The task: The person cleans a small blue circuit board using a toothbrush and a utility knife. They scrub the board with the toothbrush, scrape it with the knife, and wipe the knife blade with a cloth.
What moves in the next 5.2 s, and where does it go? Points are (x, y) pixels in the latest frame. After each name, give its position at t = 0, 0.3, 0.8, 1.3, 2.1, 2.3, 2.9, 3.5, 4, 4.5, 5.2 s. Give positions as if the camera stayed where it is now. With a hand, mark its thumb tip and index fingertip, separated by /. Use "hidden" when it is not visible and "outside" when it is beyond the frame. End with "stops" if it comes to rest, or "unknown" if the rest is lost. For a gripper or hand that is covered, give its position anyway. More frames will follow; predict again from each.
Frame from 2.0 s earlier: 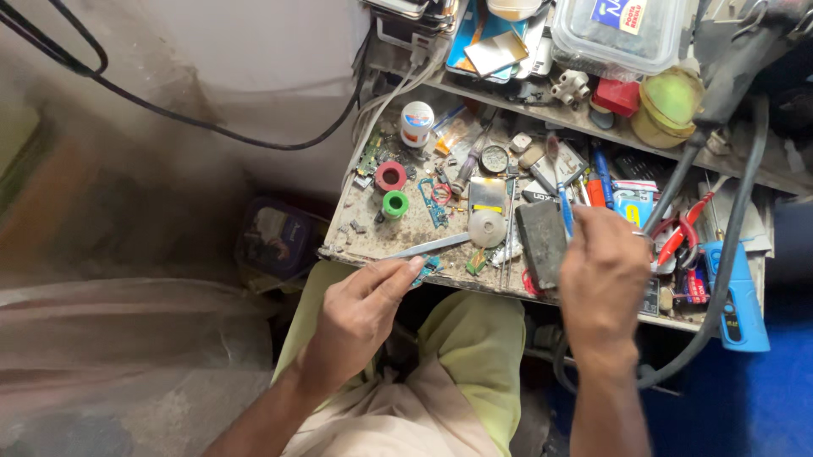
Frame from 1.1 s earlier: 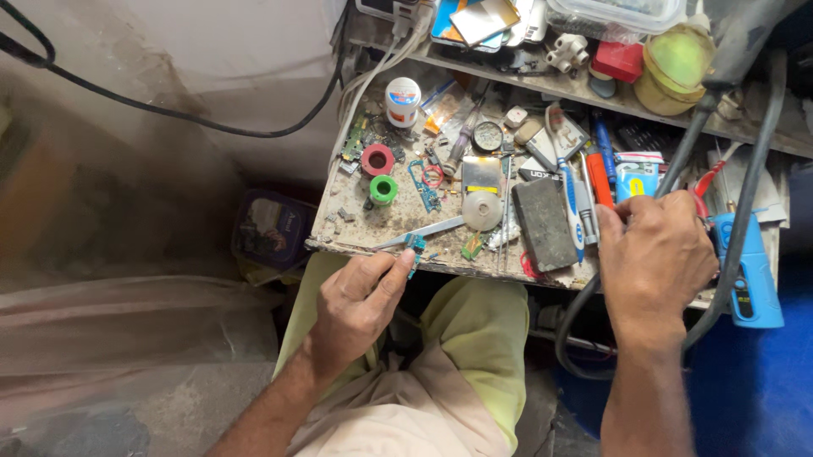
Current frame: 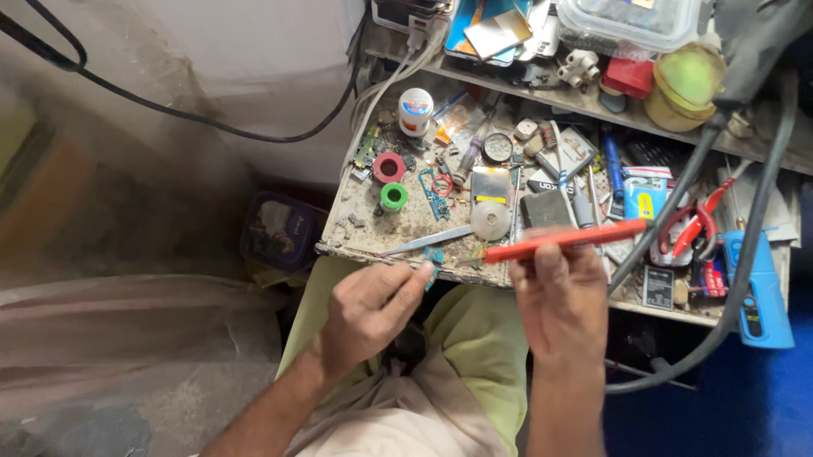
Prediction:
orange utility knife: (559, 241) (549, 323) (517, 340) (540, 354) (513, 368) (513, 371) (584, 348) (532, 367) (563, 394) (456, 353) (419, 342)
left hand: (415, 283)/(427, 264) (416, 285)/(429, 263) (420, 284)/(434, 261) (423, 289)/(436, 256) (423, 287)/(440, 264) (431, 286)/(440, 263) (425, 289)/(425, 267) (403, 297)/(404, 277) (430, 322)/(430, 302) (469, 363)/(482, 351) (421, 355)/(440, 345)
right hand: (550, 243)/(545, 229) (518, 298)/(526, 280) (477, 313)/(480, 296) (504, 312)/(517, 293) (495, 342)/(495, 316) (496, 342)/(494, 317) (629, 343)/(568, 323) (511, 336)/(525, 322) (546, 373)/(549, 351) (477, 364)/(483, 334) (617, 272)/(631, 286)

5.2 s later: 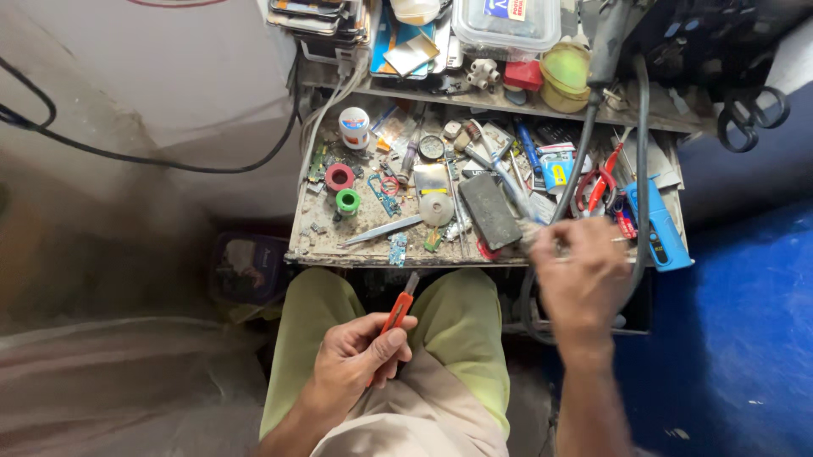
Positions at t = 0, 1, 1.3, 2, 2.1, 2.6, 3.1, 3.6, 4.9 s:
orange utility knife: (394, 322) (414, 345) (415, 348) (406, 340) (408, 339) (400, 333) (419, 311) (441, 337) (416, 330)
crumpled beige cloth: (536, 236) (467, 286) (455, 295) (515, 259) (483, 276) (551, 161) (517, 149) stops
left hand: (397, 334)/(413, 324) (425, 359)/(425, 334) (422, 356)/(432, 337) (404, 353)/(421, 331) (404, 354)/(420, 332) (397, 344)/(410, 321) (417, 321)/(386, 262) (417, 337)/(419, 303) (401, 314)/(403, 311)
right hand: (542, 229)/(554, 238) (486, 294)/(488, 273) (478, 301)/(480, 278) (545, 253)/(543, 237) (509, 274)/(502, 261) (548, 173)/(567, 144) (429, 329)/(421, 304) (447, 330)/(455, 303) (426, 352)/(413, 322)

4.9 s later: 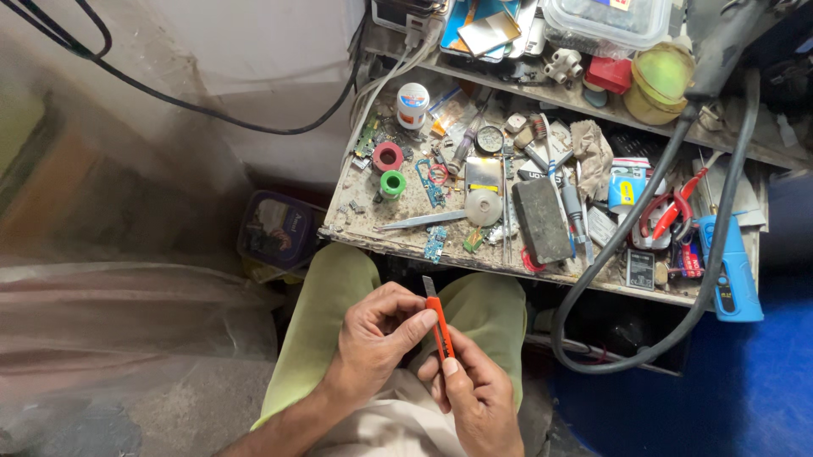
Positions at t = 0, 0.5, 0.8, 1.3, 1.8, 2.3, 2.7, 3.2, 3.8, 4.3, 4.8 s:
orange utility knife: (442, 336) (469, 353) (500, 349) (497, 351) (499, 354) (499, 358) (541, 339) (510, 306) (507, 307) stops
left hand: (429, 318)/(432, 315) (425, 323)/(427, 312) (420, 318)/(422, 303) (417, 314)/(418, 294) (431, 277)/(433, 250) (434, 270)/(436, 247) (416, 269)/(418, 251) (420, 270)/(421, 253) stops
right hand: (448, 361)/(439, 325) (477, 370)/(473, 329) (508, 371)/(497, 342) (508, 373)/(490, 346) (509, 378)/(491, 351) (491, 397)/(480, 353) (545, 351)/(541, 309) (482, 294)/(484, 273) (482, 290)/(478, 275) stops

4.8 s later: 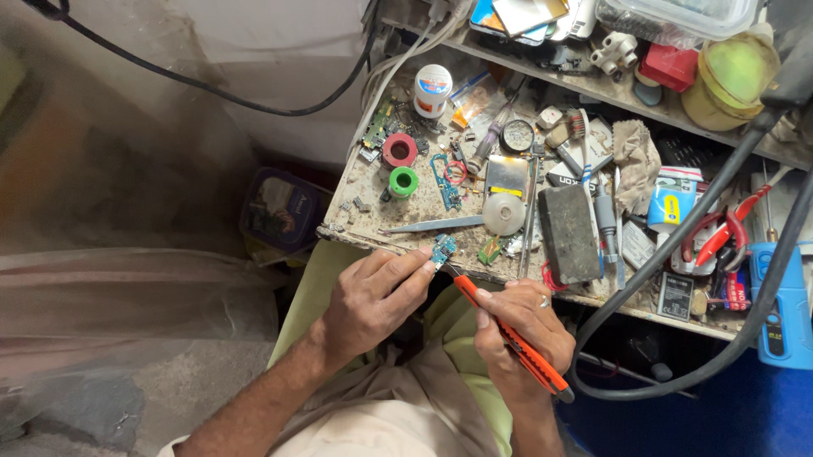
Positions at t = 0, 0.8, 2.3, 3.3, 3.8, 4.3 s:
right hand: (484, 311)/(482, 293) (489, 307)/(489, 293) (467, 328)/(470, 308) (472, 322)/(471, 305) stops

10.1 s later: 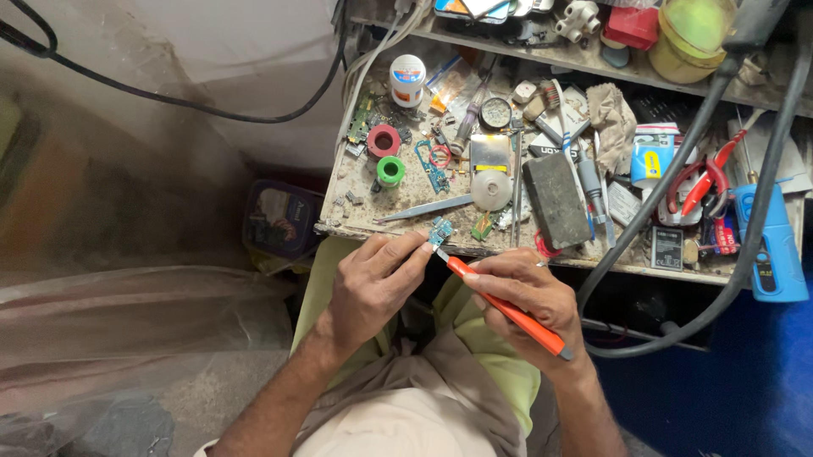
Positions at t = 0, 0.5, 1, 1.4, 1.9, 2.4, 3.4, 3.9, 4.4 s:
orange utility knife: (507, 305) (503, 305) (504, 303) (504, 302) (504, 303) (506, 305) (552, 319) (538, 301) (517, 316)
right hand: (481, 305)/(472, 280) (481, 308)/(469, 281) (481, 303)/(472, 281) (480, 306)/(472, 281) (477, 300)/(472, 280) (483, 305)/(472, 279) (520, 299)/(518, 274) (499, 325)/(528, 266) (524, 318)/(515, 288)

